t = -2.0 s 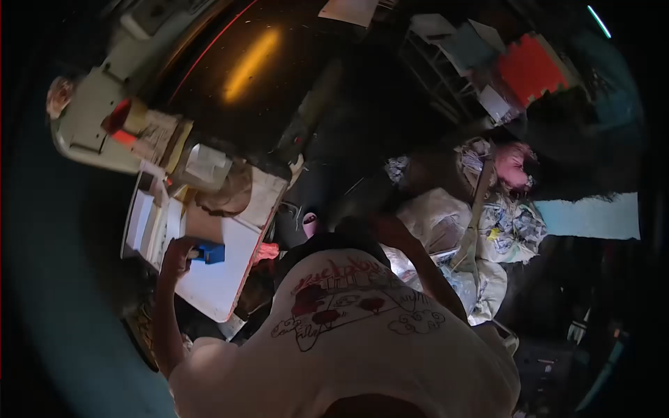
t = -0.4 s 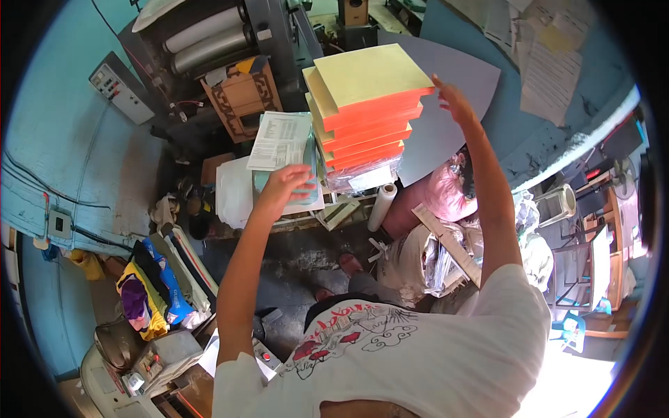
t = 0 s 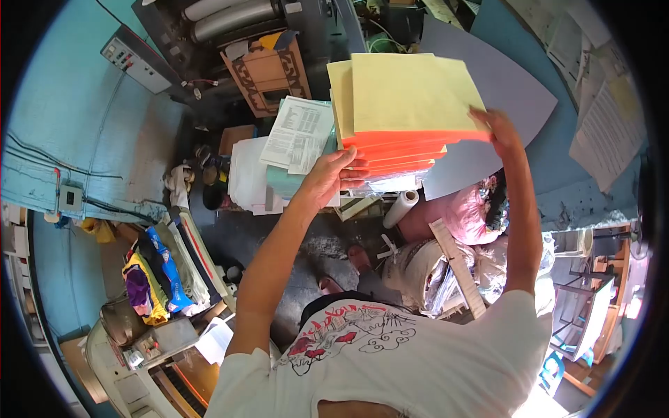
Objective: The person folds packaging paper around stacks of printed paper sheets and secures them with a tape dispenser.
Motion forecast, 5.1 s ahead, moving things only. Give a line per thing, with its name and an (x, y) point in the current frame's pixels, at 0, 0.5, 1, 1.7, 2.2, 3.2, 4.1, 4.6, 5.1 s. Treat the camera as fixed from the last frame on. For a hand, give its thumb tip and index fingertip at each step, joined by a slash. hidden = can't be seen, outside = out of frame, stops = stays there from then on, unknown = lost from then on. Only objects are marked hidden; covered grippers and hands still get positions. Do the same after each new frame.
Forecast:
yellow-covered stack of paper sheets: (416, 96) (438, 154) (297, 313) outside outside outside outside outside outside
left hand: (351, 146)/(361, 157) (378, 141)/(388, 141) (278, 341)/(272, 324) outside outside outside outside outside outside
right hand: (475, 113)/(470, 117) (489, 201)/(482, 179) (354, 314)/(344, 285) outside outside outside outside (253, 414)/(247, 410) (281, 414)/(279, 410)

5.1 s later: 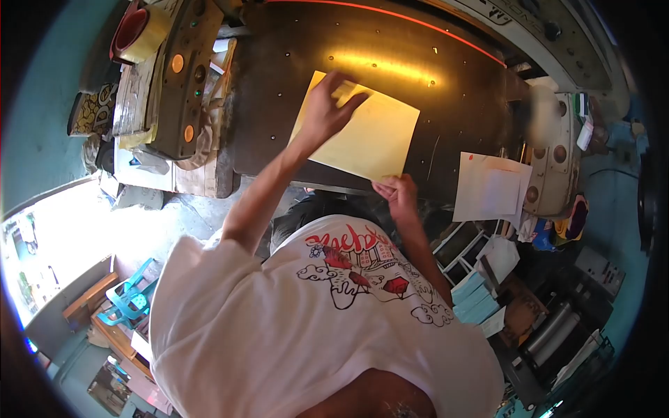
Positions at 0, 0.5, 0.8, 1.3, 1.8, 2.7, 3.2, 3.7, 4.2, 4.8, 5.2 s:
yellow-covered stack of paper sheets: (358, 127) (341, 121) (343, 114) (352, 102) (357, 93) stops
large white wrapping sheet: (492, 189) (492, 189) (492, 189) (492, 189) (492, 189) (482, 187) (439, 164) (443, 166) (445, 167) (448, 169) (459, 170)
small white stack of printed sheets: (502, 191) (502, 191) (502, 191) (502, 191) (502, 191) (499, 186) (443, 162) (452, 166) (457, 168) stops
left hand: (366, 98)/(355, 85) (326, 155)/(323, 157) (336, 146)/(334, 149) (351, 140)/(348, 134) (367, 137)/(367, 135) (455, 173)/(447, 165) (402, 187)/(396, 170) (430, 185)/(428, 151) (426, 189)/(433, 154) (403, 216)/(427, 197) (425, 198)/(434, 192)
right hand: (389, 177)/(392, 170) (362, 175)/(360, 166) (378, 159)/(375, 151) (390, 146)/(398, 140) (443, 205)/(454, 201) (503, 202)/(504, 206) (456, 162)/(465, 153) (465, 181)/(462, 167) (458, 191)/(462, 171) (448, 221)/(470, 195) (451, 218)/(469, 192)

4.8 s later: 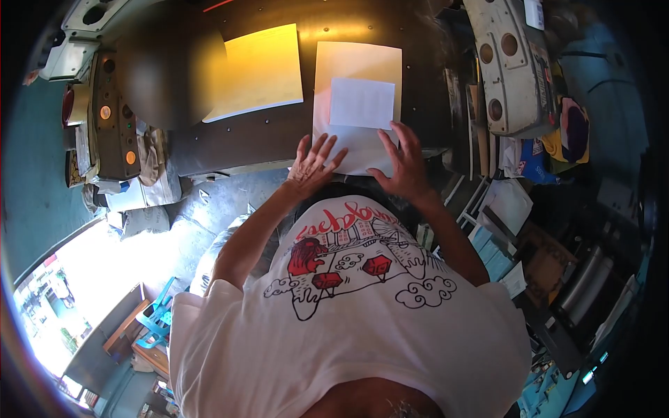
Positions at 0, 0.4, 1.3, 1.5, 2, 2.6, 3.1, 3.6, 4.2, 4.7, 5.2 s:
large white wrapping sheet: (356, 109) (359, 104) (364, 93) (363, 93) (360, 91) (359, 93) (351, 103) (359, 98) (360, 92) (357, 86) (347, 101)
small white stack of printed sheets: (362, 103) (362, 103) (365, 91) (364, 91) (362, 90) stops
left hand: (333, 176)/(344, 147) (330, 149)/(336, 139) (335, 97)/(335, 97) (335, 97)/(334, 97) (346, 127)/(361, 109) (347, 134)/(364, 113) (350, 136)/(363, 113) (345, 133)/(362, 113) (349, 136)/(362, 113) (352, 140)/(362, 111) (349, 135)/(360, 112)
right hand: (374, 168)/(384, 129) (371, 163)/(377, 125) (383, 108)/(389, 100) (381, 106)/(387, 100) (380, 103)/(383, 82) (369, 62)/(370, 46) (374, 87)/(375, 87) (366, 113)/(365, 105) (359, 62)/(361, 40) (344, 51)/(348, 42) (352, 79)/(350, 75)

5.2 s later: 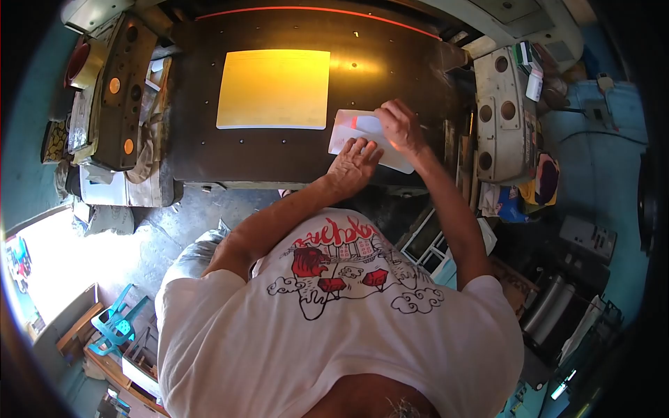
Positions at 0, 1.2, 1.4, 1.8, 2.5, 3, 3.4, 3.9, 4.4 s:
large white wrapping sheet: (374, 139) (382, 140) (382, 141) (382, 142) (384, 142) (381, 142) (391, 146) (374, 147) (369, 147)
small white stack of printed sheets: (369, 124) (369, 124) (369, 124) (369, 124) (369, 124) (369, 124) (369, 124) (375, 142) (377, 141)
left hand: (365, 169)/(380, 150) (366, 160)/(375, 136) (364, 160)/(372, 135) (363, 159)/(372, 135) (362, 156)/(380, 139) (357, 157)/(380, 138) (365, 168)/(376, 146) (343, 155)/(346, 143) (342, 151)/(343, 148)
right hand: (381, 119)/(381, 116) (377, 151)/(385, 121) (384, 148)/(395, 123) (405, 146)/(422, 130) (415, 149)/(415, 138) (412, 152)/(411, 147) (425, 146)/(435, 135) (386, 177)/(395, 171) (385, 171)/(392, 171)

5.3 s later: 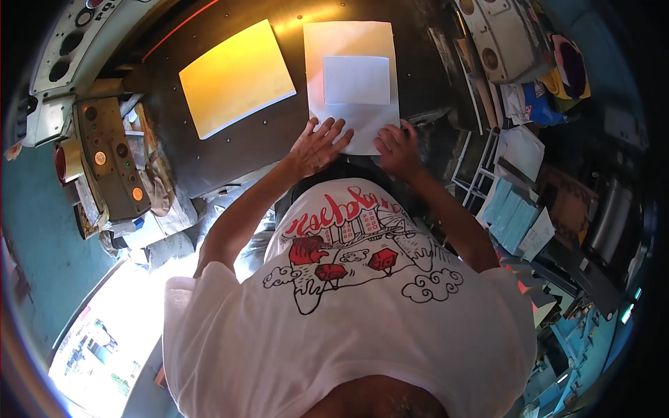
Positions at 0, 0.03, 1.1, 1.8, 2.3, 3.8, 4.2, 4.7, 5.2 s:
large white wrapping sheet: (352, 89) (353, 88) (354, 72) (355, 69) (354, 70) (346, 79) (347, 78) (343, 78) (357, 83)
left hand: (334, 156)/(350, 130) (333, 156)/(349, 131) (331, 82)/(324, 81) (332, 90)/(347, 65) (354, 121)/(372, 89) (359, 124)/(367, 98) (352, 117)/(361, 94) (349, 120)/(360, 91) (356, 115)/(361, 98)
right hand: (380, 147)/(378, 139) (382, 145)/(380, 138) (386, 84)/(397, 81) (383, 80)/(393, 57) (374, 36)/(385, 16) (369, 84)/(364, 73) (370, 94)/(364, 80) (376, 97)/(365, 82) (261, 100)/(242, 95)

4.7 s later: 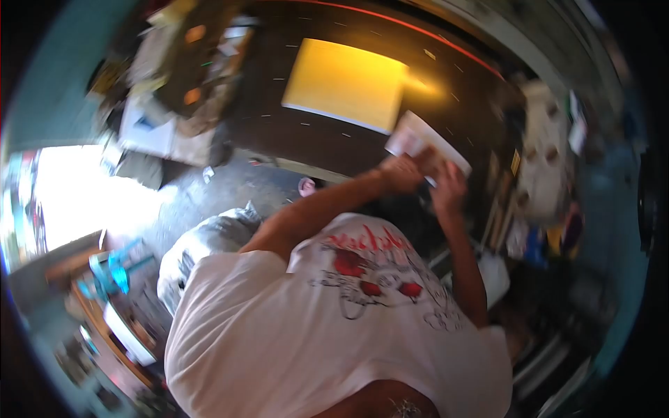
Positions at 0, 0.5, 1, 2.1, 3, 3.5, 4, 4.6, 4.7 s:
large white wrapping sheet: (429, 148) (440, 160) (434, 157) (427, 161) (420, 159) (421, 157) (421, 159) (425, 160) (428, 160)
left hand: (413, 180)/(434, 166) (424, 180)/(434, 171) (411, 178)/(433, 169) (392, 168)/(402, 150) (389, 162)/(393, 146) (389, 163)/(398, 148) (388, 164)/(395, 151) (372, 195)/(404, 176) (374, 193)/(403, 179)
right hand: (438, 177)/(440, 162) (389, 122)/(381, 106) (474, 196)/(476, 190) (434, 193)/(446, 185) (431, 185)/(440, 181) (429, 185)/(439, 181) (431, 184)/(440, 177) (422, 215)/(425, 206) (431, 212)/(432, 207)

